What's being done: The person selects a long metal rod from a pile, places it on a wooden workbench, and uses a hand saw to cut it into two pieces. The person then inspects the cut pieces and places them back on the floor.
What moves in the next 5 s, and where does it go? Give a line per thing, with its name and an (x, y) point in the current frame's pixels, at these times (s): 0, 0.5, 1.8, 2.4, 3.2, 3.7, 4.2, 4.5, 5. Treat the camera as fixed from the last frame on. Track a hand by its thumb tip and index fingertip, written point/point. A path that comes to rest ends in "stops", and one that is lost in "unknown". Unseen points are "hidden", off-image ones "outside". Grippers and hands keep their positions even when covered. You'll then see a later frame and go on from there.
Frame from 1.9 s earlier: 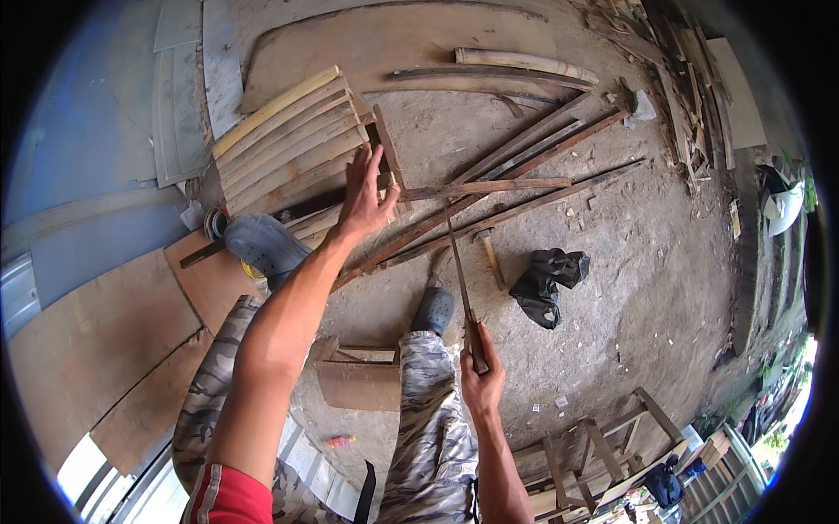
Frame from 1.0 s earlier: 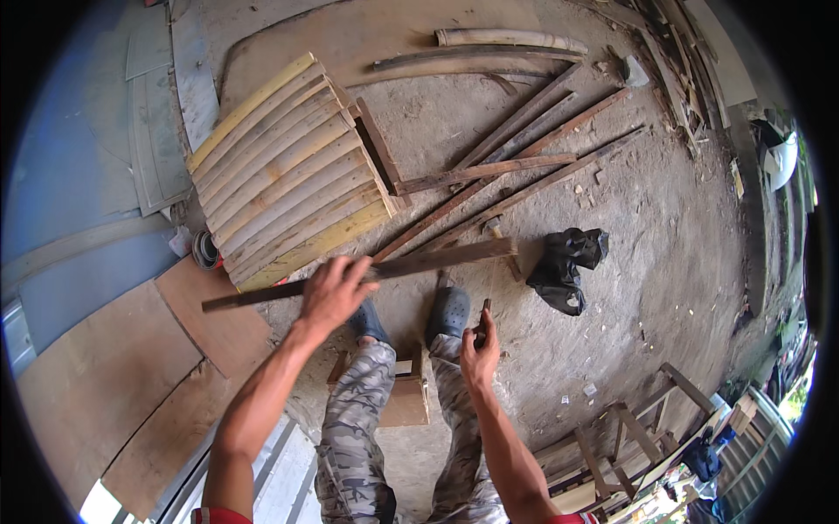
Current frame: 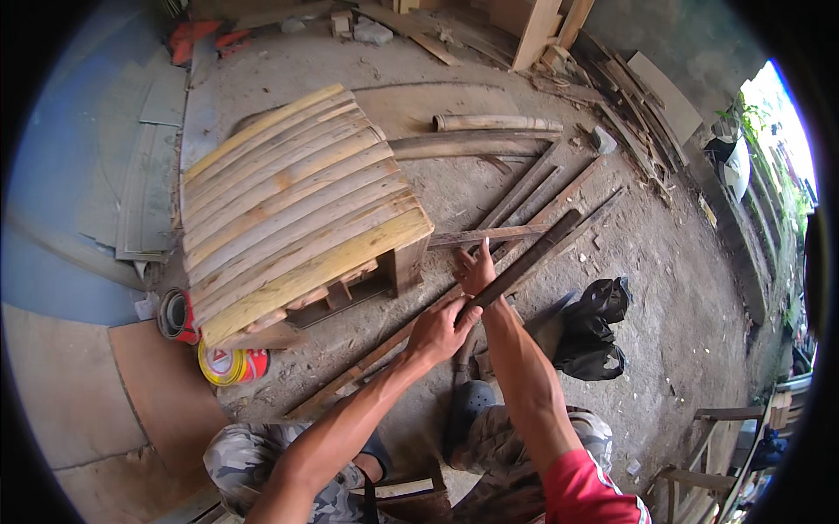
long dark wooden strip: (461, 314) (366, 295) (299, 323) (297, 341) (296, 340) (291, 344) (279, 324) (290, 337) (281, 329)
long brown wooden strip: (490, 234) (468, 312) (324, 298) (317, 311) (309, 310) (306, 313) (297, 296) (315, 294) (308, 276)
left hand: (488, 313)/(478, 302) (381, 264)/(397, 270) (256, 216)/(293, 227) (240, 210)/(264, 217) (189, 235)/(211, 234) (179, 243)/(212, 224) (197, 233)/(236, 207) (208, 232)/(254, 201) (211, 230)/(256, 215)
right hand: (495, 241)/(481, 251) (496, 276)/(499, 278) (406, 429)/(413, 386) (439, 412)/(421, 393) (467, 419)/(482, 368) (457, 429)/(476, 377) (440, 417)/(453, 402) (445, 413)/(450, 401) (436, 436)/(440, 407)

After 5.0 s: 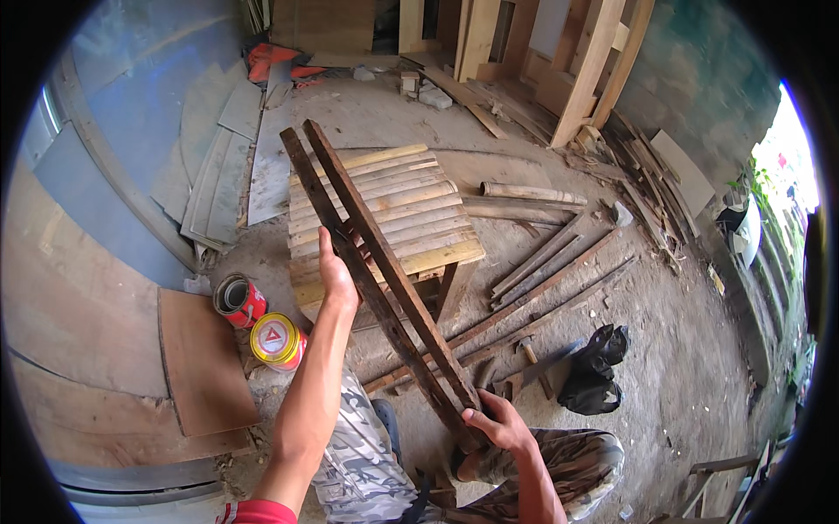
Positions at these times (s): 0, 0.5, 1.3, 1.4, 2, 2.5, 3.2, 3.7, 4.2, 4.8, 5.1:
long dark wooden strip: (374, 299) (378, 306) (379, 298) (375, 303) (389, 321) (408, 320) (401, 304) (379, 285) (370, 274) (442, 310) (436, 317)
long brown wooden strip: (392, 272) (394, 274) (391, 291) (386, 296) (398, 312) (417, 309) (410, 293) (390, 276) (423, 254) (491, 254) (546, 303)
left hand: (320, 225)/(354, 224) (322, 231)/(350, 226) (333, 223)/(361, 220) (348, 222)/(359, 225) (309, 224)/(316, 223) (328, 228)/(336, 227) (336, 229)/(343, 227) (346, 225)/(364, 222) (333, 228)/(371, 227) (453, 315)/(439, 305) (449, 326)/(435, 312)
right hand: (463, 412)/(466, 397) (469, 402)/(466, 389) (456, 420)/(456, 398) (457, 417)/(453, 400) (537, 388)/(492, 378) (566, 397)/(530, 385) (562, 379)/(536, 385) (467, 416)/(484, 404) (485, 388)/(511, 380) (496, 397)/(510, 395) (490, 384)/(495, 391)

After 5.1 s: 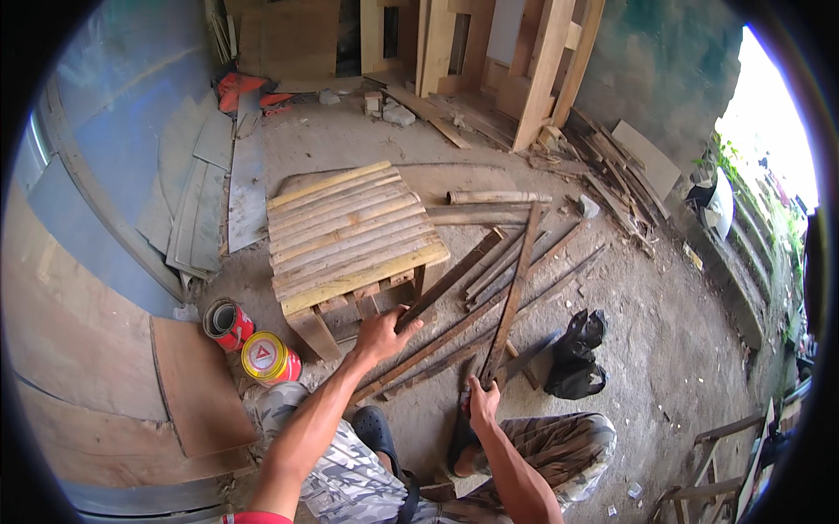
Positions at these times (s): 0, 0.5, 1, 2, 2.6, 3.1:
long dark wooden strip: (409, 318) (383, 337) (374, 359) (444, 345) (449, 315) (459, 323)
long brown wooden strip: (514, 296) (497, 295) (494, 264) (506, 265) stops
left hand: (422, 326)/(408, 315) (394, 345)/(382, 333) (384, 363)/(374, 353) (412, 378)/(404, 345) (313, 376)/(309, 388) (316, 382)/(317, 392)
right hand: (471, 379)/(477, 385) (469, 348)/(464, 361) (474, 288)/(481, 295) (539, 292)/(555, 268) (556, 243)/(564, 229) (571, 248)/(579, 241)

